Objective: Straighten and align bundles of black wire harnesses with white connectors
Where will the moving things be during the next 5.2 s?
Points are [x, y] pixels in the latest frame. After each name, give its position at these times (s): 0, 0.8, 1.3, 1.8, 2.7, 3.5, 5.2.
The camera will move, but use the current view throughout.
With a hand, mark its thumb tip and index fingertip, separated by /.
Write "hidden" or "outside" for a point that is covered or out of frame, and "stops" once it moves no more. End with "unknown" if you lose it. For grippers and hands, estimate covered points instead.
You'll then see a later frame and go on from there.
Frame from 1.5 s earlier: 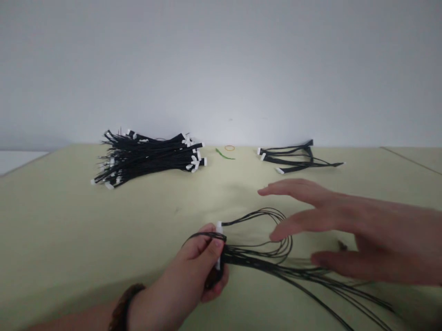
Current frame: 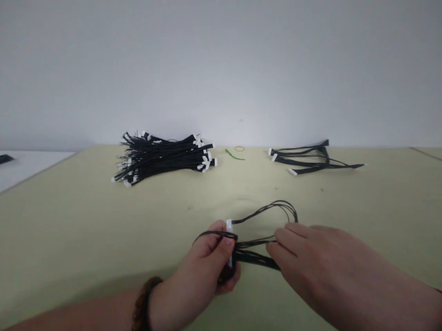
black wire harness with white connectors: [252, 250] [253, 264] [260, 257] [272, 280] [269, 267] [258, 279] [251, 269]
left hand: [242, 234]/[234, 244] [248, 253]/[241, 268] [245, 237]/[238, 251] [257, 258]/[248, 273] [245, 236]/[240, 248] [244, 241]/[244, 265] [245, 244]/[243, 263]
right hand: [294, 263]/[279, 270] [263, 268]/[276, 296] unknown

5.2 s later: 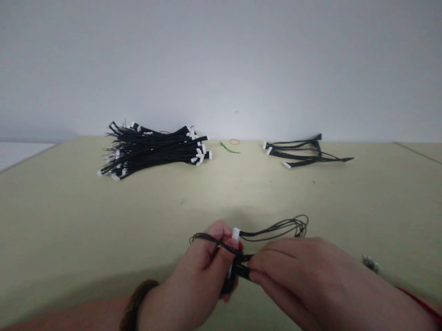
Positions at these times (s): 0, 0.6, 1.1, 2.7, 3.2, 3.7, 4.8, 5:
black wire harness with white connectors: [246, 261] [260, 263] [259, 266] [261, 263] [265, 266] [259, 258] [247, 272] [246, 270]
left hand: [239, 236]/[237, 255] [236, 234]/[238, 249] [238, 233]/[237, 251] [238, 229]/[233, 245] [239, 227]/[235, 247] [234, 229]/[231, 240] [233, 241]/[229, 265] [236, 239]/[229, 259]
right hand: [268, 271]/[266, 289] [356, 228]/[359, 290] [270, 234]/[279, 251] unknown

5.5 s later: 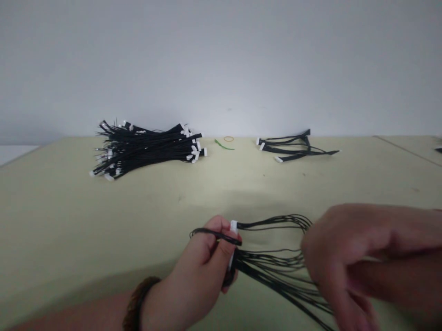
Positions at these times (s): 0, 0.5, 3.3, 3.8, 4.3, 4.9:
black wire harness with white connectors: [259, 260] [267, 263] [263, 245] [249, 232] [273, 264] [269, 286]
left hand: [240, 229]/[237, 245] [244, 229]/[240, 250] [233, 219]/[231, 228] [223, 217]/[222, 223] [235, 222]/[230, 229] [254, 252]/[249, 269]
right hand: [313, 225]/[322, 251] [317, 186]/[298, 211] [339, 230]/[363, 254] [287, 203]/[298, 205] unknown

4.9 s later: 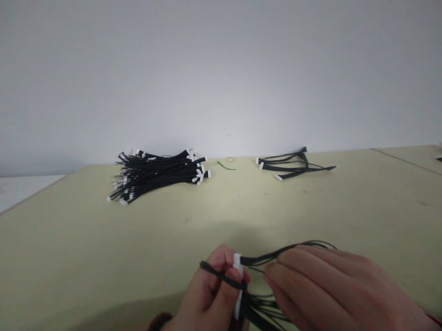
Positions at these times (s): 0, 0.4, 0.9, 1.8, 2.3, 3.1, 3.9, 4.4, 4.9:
black wire harness with white connectors: [257, 296] [258, 297] [257, 279] [251, 277] [265, 276] [262, 293] [262, 299] [265, 285] [257, 266]
left hand: [242, 263]/[244, 284] [244, 267]/[241, 285] [240, 247]/[239, 267] [242, 252]/[238, 269] [243, 249]/[243, 261] [238, 259]/[239, 282] [245, 274]/[243, 295] [240, 251]/[241, 271] [234, 240]/[234, 253]
right hand: [278, 287]/[271, 293] [277, 287]/[281, 306] [280, 269]/[277, 274] [269, 284]/[273, 305] [305, 286]/[314, 325] [285, 274]/[288, 295] [271, 282]/[283, 304] [265, 242]/[262, 221] [321, 292]/[312, 311]

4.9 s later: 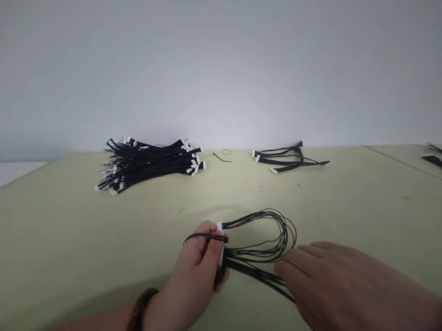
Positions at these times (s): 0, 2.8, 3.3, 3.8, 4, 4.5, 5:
black wire harness with white connectors: [249, 256] [246, 279] [244, 256] [247, 253] [235, 252] [239, 262] [250, 259]
left hand: [227, 230]/[227, 243] [243, 248]/[238, 265] [227, 230]/[226, 243] [225, 226]/[224, 239] [228, 229]/[226, 244] [232, 237]/[231, 251] [232, 233]/[231, 245]

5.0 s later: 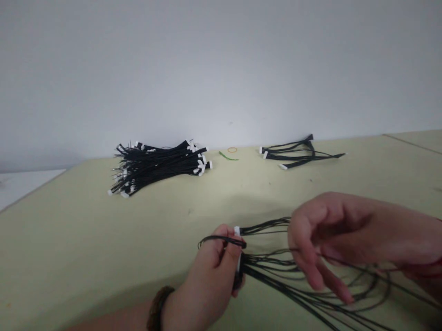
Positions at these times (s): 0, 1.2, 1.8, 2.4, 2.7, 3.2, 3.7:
black wire harness with white connectors: [265, 263] [268, 260] [269, 283] [263, 281] [264, 282] [247, 266] [251, 263]
left hand: [244, 235]/[244, 247] [240, 232]/[242, 246] [240, 250]/[248, 267] [242, 253]/[240, 275] [247, 257]/[246, 275] [239, 246]/[238, 261] [240, 239]/[241, 253]
right hand: [306, 249]/[308, 268] [315, 217]/[309, 227] [293, 268]/[304, 290] [277, 267]/[289, 287] [275, 273]/[283, 292] [253, 258]/[259, 273] [259, 252]/[262, 264]

